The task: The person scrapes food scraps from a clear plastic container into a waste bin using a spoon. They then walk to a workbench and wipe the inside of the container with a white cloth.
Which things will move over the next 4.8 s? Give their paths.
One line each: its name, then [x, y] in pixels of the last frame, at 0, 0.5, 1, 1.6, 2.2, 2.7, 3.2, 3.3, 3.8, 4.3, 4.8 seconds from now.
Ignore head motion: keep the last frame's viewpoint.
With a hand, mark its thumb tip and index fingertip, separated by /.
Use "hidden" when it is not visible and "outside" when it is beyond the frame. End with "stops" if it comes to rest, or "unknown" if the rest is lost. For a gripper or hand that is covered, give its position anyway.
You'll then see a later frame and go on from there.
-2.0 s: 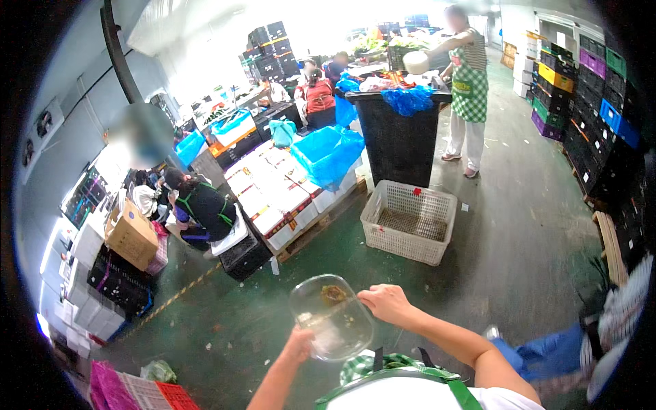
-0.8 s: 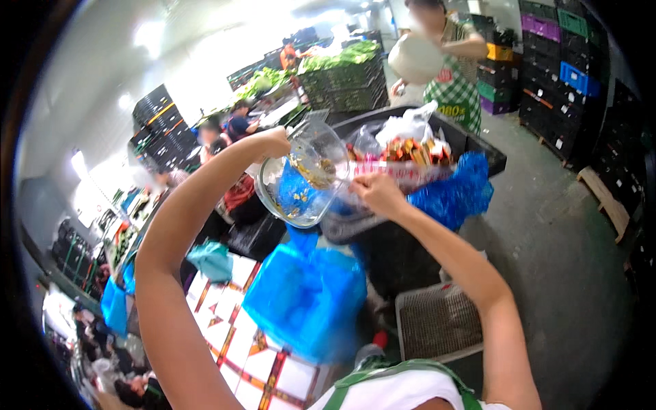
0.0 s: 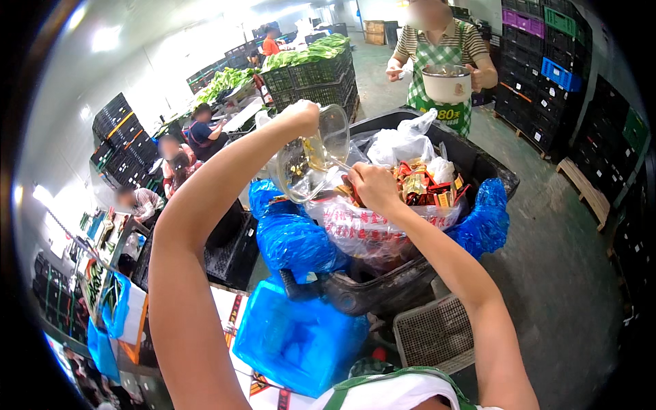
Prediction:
clear divided food container: [312, 154] [319, 134] [342, 145] [344, 145] [338, 144] [339, 146] [346, 146] [344, 146] [349, 152] [341, 150] [341, 151]
metal spoon: [336, 162] [346, 157] [357, 152] [354, 151] [354, 177] [339, 183] [378, 176] [381, 177] [371, 176] [369, 165] [363, 167]
white paper tissue: [263, 121] [272, 96] [286, 112] [289, 111] [283, 111] [286, 112] [294, 112] [291, 113] [296, 118] [288, 110] [292, 105]
left hand: [308, 130]/[307, 123] [316, 104]/[317, 93] [333, 120]/[333, 112] [334, 117]/[331, 114] [330, 120]/[329, 109] [334, 122]/[333, 111] [337, 125]/[336, 114] [337, 122]/[336, 112] [340, 129]/[335, 121] [336, 124]/[335, 115] [338, 122]/[333, 106]
right hand: [353, 170]/[358, 176] [371, 167]/[373, 173] [370, 162]/[372, 169] [369, 159]/[371, 169] [371, 187]/[370, 193] [360, 193]/[353, 197] [395, 185]/[396, 188] [399, 187]/[401, 191] [390, 184]/[393, 184] [384, 172]/[380, 179] [377, 172]/[375, 178]

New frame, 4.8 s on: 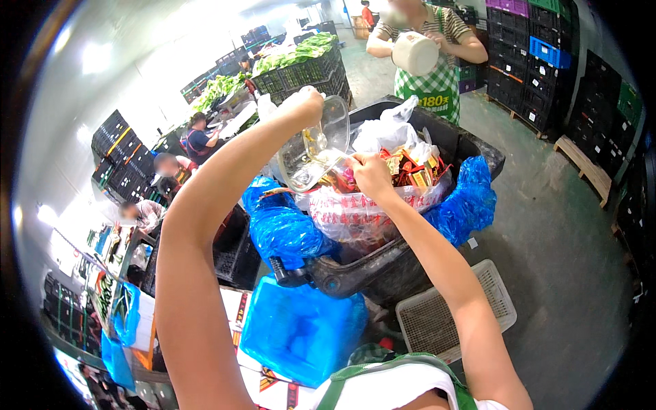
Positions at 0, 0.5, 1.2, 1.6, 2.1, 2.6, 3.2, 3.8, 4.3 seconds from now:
clear divided food container: [315, 145] [312, 145] [306, 144] [294, 135] [286, 132] [295, 137] [301, 140] [293, 142] [282, 150]
metal spoon: [336, 157] [343, 158] [340, 137] [349, 154] [340, 153] [305, 159] [328, 166] [359, 160] [366, 171]
white paper tissue: [266, 108] [266, 102] [265, 93] [250, 84] [241, 86] [246, 97] [256, 100] [244, 108] [228, 125]
left hand: [309, 118]/[304, 104] [306, 116]/[307, 102] [294, 115]/[305, 89] [283, 103]/[291, 83] [271, 100]/[283, 73] [288, 102]/[288, 93] [292, 106]/[292, 93] [277, 117]/[282, 98] [248, 135]/[251, 100]
right hand: [349, 159]/[349, 165] [362, 143]/[352, 151] [359, 150]/[354, 155] [370, 165]/[365, 172] [362, 169]/[357, 175] [324, 171]/[322, 177] [348, 175]/[347, 181] [376, 174]/[378, 183] [380, 180]/[379, 186]

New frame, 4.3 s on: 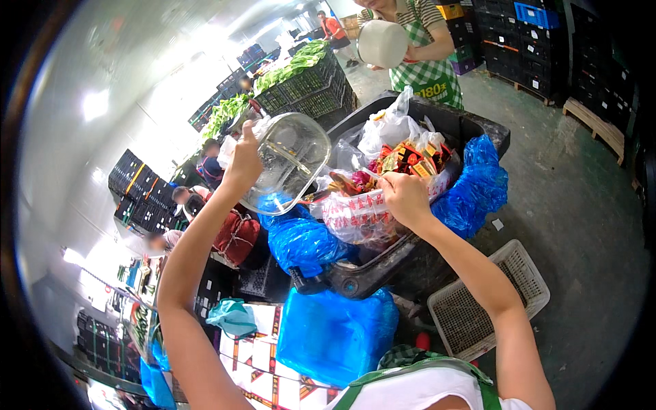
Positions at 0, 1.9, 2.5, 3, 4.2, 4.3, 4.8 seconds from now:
clear divided food container: [284, 164] [329, 243] [348, 260] [349, 262] [314, 287] stops
metal spoon: [366, 170] [397, 214] [383, 231] [372, 261] hidden hidden [385, 263]
white paper tissue: [230, 150] [313, 266] [347, 293] [338, 309] [326, 226] [330, 222] [324, 225]
left hand: [250, 156]/[246, 123] [311, 269]/[314, 247] [335, 284]/[331, 273] [316, 281]/[325, 280] [340, 233]/[331, 208] [362, 229]/[353, 203] [368, 228]/[360, 208]
right hand: [380, 177]/[382, 183] [411, 231]/[396, 227] [407, 273]/[395, 267] [392, 274]/[387, 273] [370, 251]/[365, 260] [373, 250]/[367, 261] [394, 270]/[387, 277]

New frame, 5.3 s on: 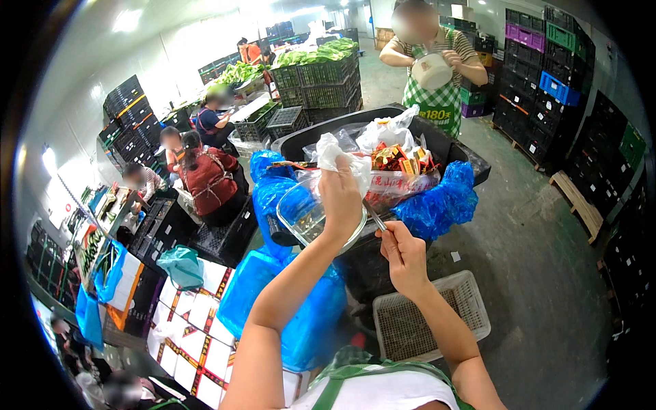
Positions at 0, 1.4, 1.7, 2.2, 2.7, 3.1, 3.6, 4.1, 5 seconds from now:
metal spoon: [375, 218] [386, 217] [381, 251] [367, 249] [413, 220] [392, 241] [367, 250] [252, 244] [288, 186]
white paper tissue: [344, 163] [325, 214] [350, 225] [358, 240] [400, 266] [415, 289] [403, 280] [396, 207] [294, 211]
left hand: [339, 155]/[347, 154] [299, 193]/[323, 186] [304, 204]/[341, 195] [320, 212]/[350, 212] [394, 248]/[396, 245] [416, 264]/[427, 261] [387, 273]/[398, 292] [277, 258]/[282, 258] [288, 203]/[285, 209]
right hand: [383, 236]/[381, 230] [410, 253]/[408, 252] [390, 261]/[391, 254] [401, 272]/[394, 275] [441, 258]/[435, 257] [419, 279]/[424, 271] [392, 296]/[394, 272] [390, 218]/[392, 200] [299, 206]/[300, 205]

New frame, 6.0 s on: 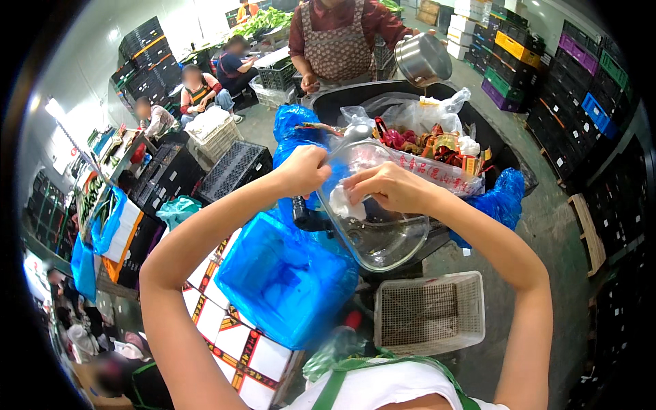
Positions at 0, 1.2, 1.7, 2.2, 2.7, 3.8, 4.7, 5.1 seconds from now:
clear divided food container: [373, 208] [383, 216] [374, 230] [370, 200] [367, 200] [368, 169] [392, 143] [381, 143]
metal spoon: [348, 140] [387, 138] [386, 147] [387, 125] [386, 119] [412, 83] [448, 74] [448, 81]
white paper tissue: [346, 200] [412, 185] [361, 230] [384, 191] [351, 217] [360, 205] [376, 154] [349, 193]
left hand: [330, 167]/[320, 174] [353, 164]/[338, 167] [351, 173]/[340, 174] [342, 148]/[340, 150] [345, 144]/[338, 148] [357, 102]/[355, 101] [391, 81]/[405, 73] [392, 81]/[401, 72]
right hand: [370, 192]/[354, 200] [419, 193]/[412, 182] [367, 249]/[362, 245] [391, 208]/[389, 203] [359, 225]/[354, 215] [373, 201]/[365, 198] [383, 152]/[380, 141] [350, 195]/[350, 180]

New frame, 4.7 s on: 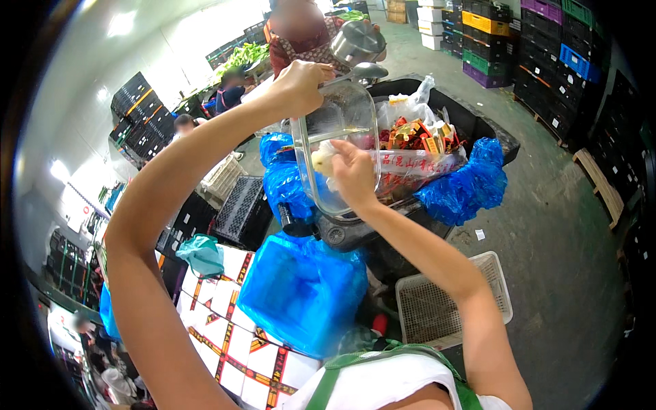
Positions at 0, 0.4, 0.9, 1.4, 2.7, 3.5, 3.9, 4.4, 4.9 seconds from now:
clear divided food container: [336, 147] [329, 149] [312, 147] [311, 168] [307, 168] [325, 151] [333, 150] [322, 155] [293, 154]
metal spoon: [359, 73] [363, 79] [345, 81] [350, 96] [340, 98] [353, 79] [357, 79] [342, 81] [309, 71]
white paper tissue: [324, 159] [308, 196] [379, 138] [317, 135] [371, 140] [377, 152] [347, 157] [323, 186] [391, 105]
left hand: [310, 98]/[325, 86] [314, 97]/[323, 87] [299, 100]/[314, 89] [302, 110]/[304, 105] [283, 113]/[287, 110] [307, 92]/[310, 90] [311, 97]/[308, 100] [297, 99]/[292, 102] [260, 98]/[259, 93]
right hand: [330, 156]/[326, 148] [309, 198]/[306, 186] [368, 165]/[361, 158] [329, 152]/[315, 146] [368, 136]/[363, 129] [380, 159]/[376, 141] [358, 171]/[351, 163] [325, 187]/[321, 178] [418, 113]/[428, 99]

